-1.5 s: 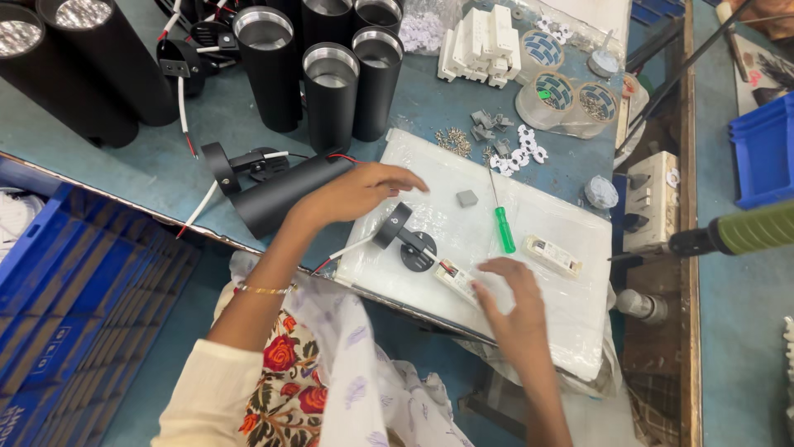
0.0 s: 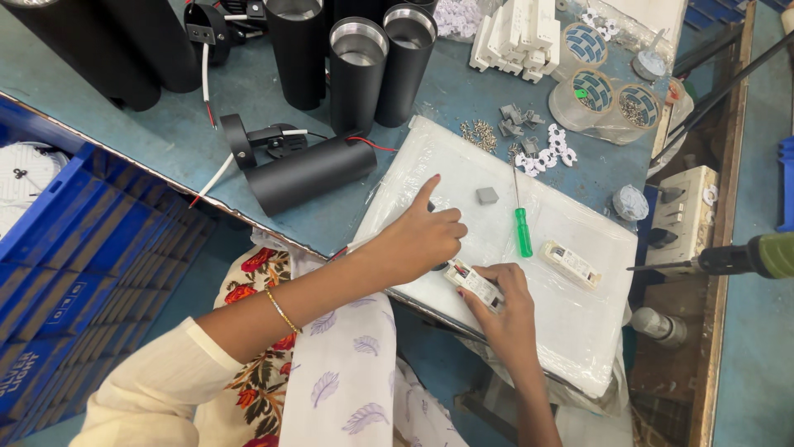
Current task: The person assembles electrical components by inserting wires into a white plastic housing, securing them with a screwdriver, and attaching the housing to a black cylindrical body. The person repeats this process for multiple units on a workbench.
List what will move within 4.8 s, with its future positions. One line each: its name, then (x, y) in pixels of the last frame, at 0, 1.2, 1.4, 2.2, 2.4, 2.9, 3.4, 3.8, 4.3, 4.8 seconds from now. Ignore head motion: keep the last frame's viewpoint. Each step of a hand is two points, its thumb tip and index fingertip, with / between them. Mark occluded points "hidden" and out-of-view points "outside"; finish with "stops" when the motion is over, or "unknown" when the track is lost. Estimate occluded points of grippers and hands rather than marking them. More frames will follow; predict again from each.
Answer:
black round mounting bracket with white cable: (432, 223) (420, 217) stops
small grey plastic end cap: (486, 195) (486, 195) (486, 195) (485, 209) (488, 212) (482, 228) (476, 244) (475, 233) (473, 250) (470, 269)
left hand: (433, 247)/(434, 256) (438, 251)/(442, 255) (440, 254)/(440, 258) (441, 258)/(444, 249) stops
right hand: (460, 293)/(476, 273) (461, 289)/(466, 267) (502, 233)/(492, 215) (492, 226)/(475, 205) (485, 226)/(476, 210) (489, 234)/(480, 223) (468, 261)/(461, 231) (463, 248)/(461, 229) (471, 253)/(472, 226) (461, 280)/(471, 253)

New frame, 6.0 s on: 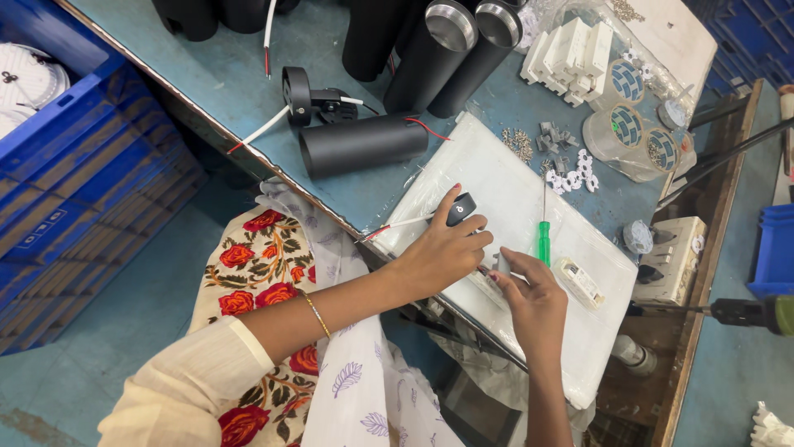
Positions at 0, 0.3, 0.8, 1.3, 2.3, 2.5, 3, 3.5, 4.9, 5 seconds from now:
white rectangular LED driver housing: (507, 286) (503, 281) (499, 278) (496, 275) (490, 274) (494, 273) (496, 270) (501, 272) (494, 308) (495, 308)
small grey plastic end cap: (501, 263) (492, 267) hidden hidden hidden hidden hidden hidden (485, 278) (487, 277)
left hand: (468, 259)/(463, 260) (466, 262)/(467, 256) (465, 261)/(469, 254) (466, 260)/(473, 251) (467, 269)/(463, 261) (470, 263)/(464, 265) (473, 267)/(477, 256) (472, 264)/(478, 255) (481, 285)/(483, 271) (485, 287)/(482, 277)
right hand: (495, 277)/(503, 254) (471, 276)/(489, 258) (467, 276)/(483, 265) (472, 278)/(486, 260) (472, 279)/(485, 253) (476, 279)/(489, 259) (474, 274)/(484, 261) (477, 273)/(489, 262) (502, 283)/(491, 267) (499, 287)/(490, 271)

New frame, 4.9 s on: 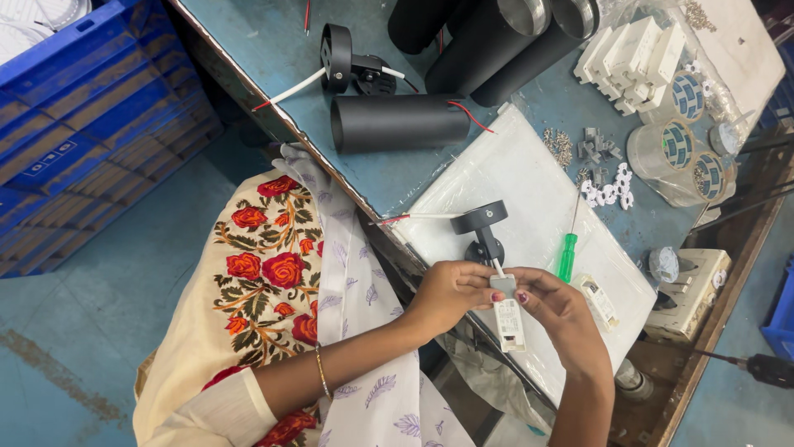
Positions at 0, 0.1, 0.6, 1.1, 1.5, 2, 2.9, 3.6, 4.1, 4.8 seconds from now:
white rectangular LED driver housing: (509, 320) (509, 321) (508, 322) (514, 329) (517, 329) (515, 330) (525, 328) (516, 321) (525, 318) (523, 310)
black round mounting bracket with white cable: (483, 232) (483, 232) (483, 232) (499, 239) (502, 232) (502, 233) (500, 236) (498, 233) (505, 229) (499, 264)
small grey plastic end cap: (502, 287) (504, 286) (502, 291) (509, 301) (511, 306) (509, 308) (514, 306) (506, 305) (512, 296) (508, 291)
left hand: (498, 294)/(501, 279) (501, 297)/(499, 285) (498, 303)/(493, 295) (492, 288)/(518, 275) (496, 279)/(489, 286) (496, 281)/(498, 287) (495, 284)/(492, 286) (505, 281)/(507, 284) (505, 266)/(503, 272) (515, 276)/(536, 266)
right hand: (519, 295)/(510, 276) (515, 299)/(508, 280) (508, 300)/(502, 285) (516, 318)/(514, 298) (519, 320)/(515, 300) (520, 321)/(516, 301) (503, 320)/(526, 302) (493, 307)/(510, 293) (499, 308)/(528, 290) (500, 306)/(523, 286)

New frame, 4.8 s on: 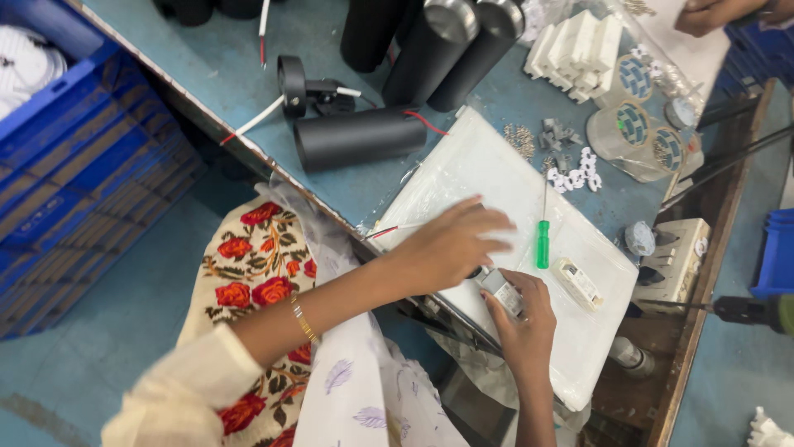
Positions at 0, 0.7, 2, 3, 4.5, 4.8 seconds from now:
white rectangular LED driver housing: (505, 296) (521, 296) (553, 316) (524, 297) (462, 261) (462, 261)
black round mounting bracket with white cable: (474, 255) (473, 236) (472, 235) (478, 234) (532, 232) (538, 233)
small grey plastic end cap: (491, 281) (495, 278) hidden (499, 281) (491, 253) (491, 253)
black cylindrical lamp body with red wires: (360, 138) (360, 138) (360, 138) (360, 138) (368, 121) (378, 152)
left hand: (490, 263)/(508, 251) (377, 238)/(386, 219) (414, 222)/(416, 212) (479, 244)/(509, 201) (401, 137)/(388, 75) (395, 186)/(415, 130)
right hand: (485, 296)/(505, 274) (514, 311)/(525, 283) (456, 254)/(496, 194) (504, 304)/(521, 279) (529, 256)/(538, 256) (473, 210)/(489, 182)

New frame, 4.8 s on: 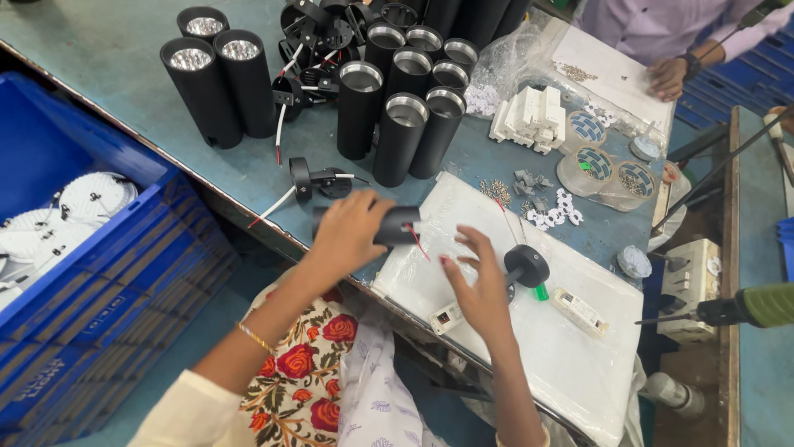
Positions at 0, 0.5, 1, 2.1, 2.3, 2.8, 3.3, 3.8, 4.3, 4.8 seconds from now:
black cylindrical lamp body with red wires: (366, 226) (382, 242) (395, 230) (384, 248) stops
green-handled screwdriver: (536, 281) (536, 281) (536, 281) (536, 281) (549, 272) (558, 291) (450, 267) (442, 266) (440, 269) (453, 289)
left hand: (383, 251)/(392, 205) (395, 270)/(410, 224) (408, 239)/(416, 202) (431, 291)/(428, 282) (426, 294)/(424, 286) (418, 311)/(422, 300) (420, 310)/(419, 302) (421, 310)/(418, 302) (426, 311)/(423, 303) (428, 310)/(426, 302)
right hand: (446, 260)/(457, 235) (430, 264)/(434, 256) (445, 254)/(448, 247) (542, 309)/(556, 296) (559, 300)/(571, 289) (712, 322)/(620, 345) (545, 281)/(529, 322) (531, 283)/(519, 320) (522, 282)/(512, 318) (536, 277)/(523, 313)

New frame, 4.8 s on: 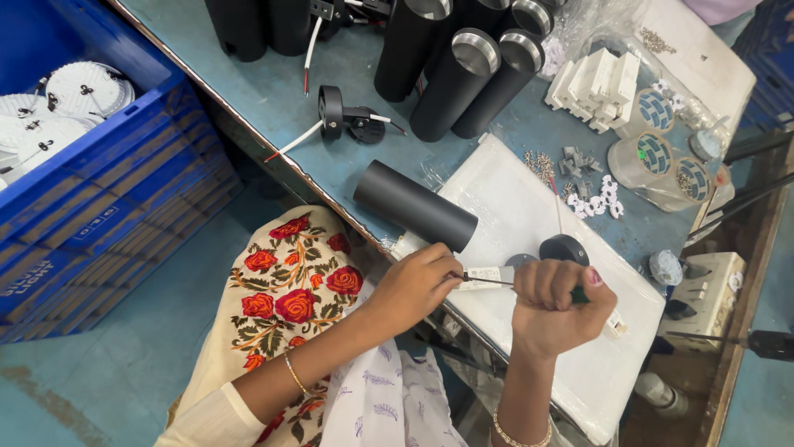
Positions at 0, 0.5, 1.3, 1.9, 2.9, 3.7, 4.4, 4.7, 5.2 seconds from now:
white rectangular LED driver housing: (481, 278) (481, 278) (481, 278) (481, 278) (483, 271) (487, 260) (473, 263) stops
small grey plastic end cap: (506, 276) (506, 276) (506, 276) (506, 276) (506, 269) (512, 261) hidden hidden hidden
green-handled screwdriver: (546, 289) (545, 285) (541, 275) (542, 274) (586, 305) (564, 302) stops
small grey plastic end cap: hidden hidden hidden hidden hidden (571, 174) (487, 253) (470, 259) (465, 261)
right hand: (594, 273)/(565, 307) (597, 275)/(567, 306) (590, 270)/(562, 303) (585, 267)/(561, 301) (586, 271)/(592, 267) (583, 186)/(574, 170) (479, 266)/(483, 235) (468, 275)/(463, 248) (467, 274)/(459, 251)

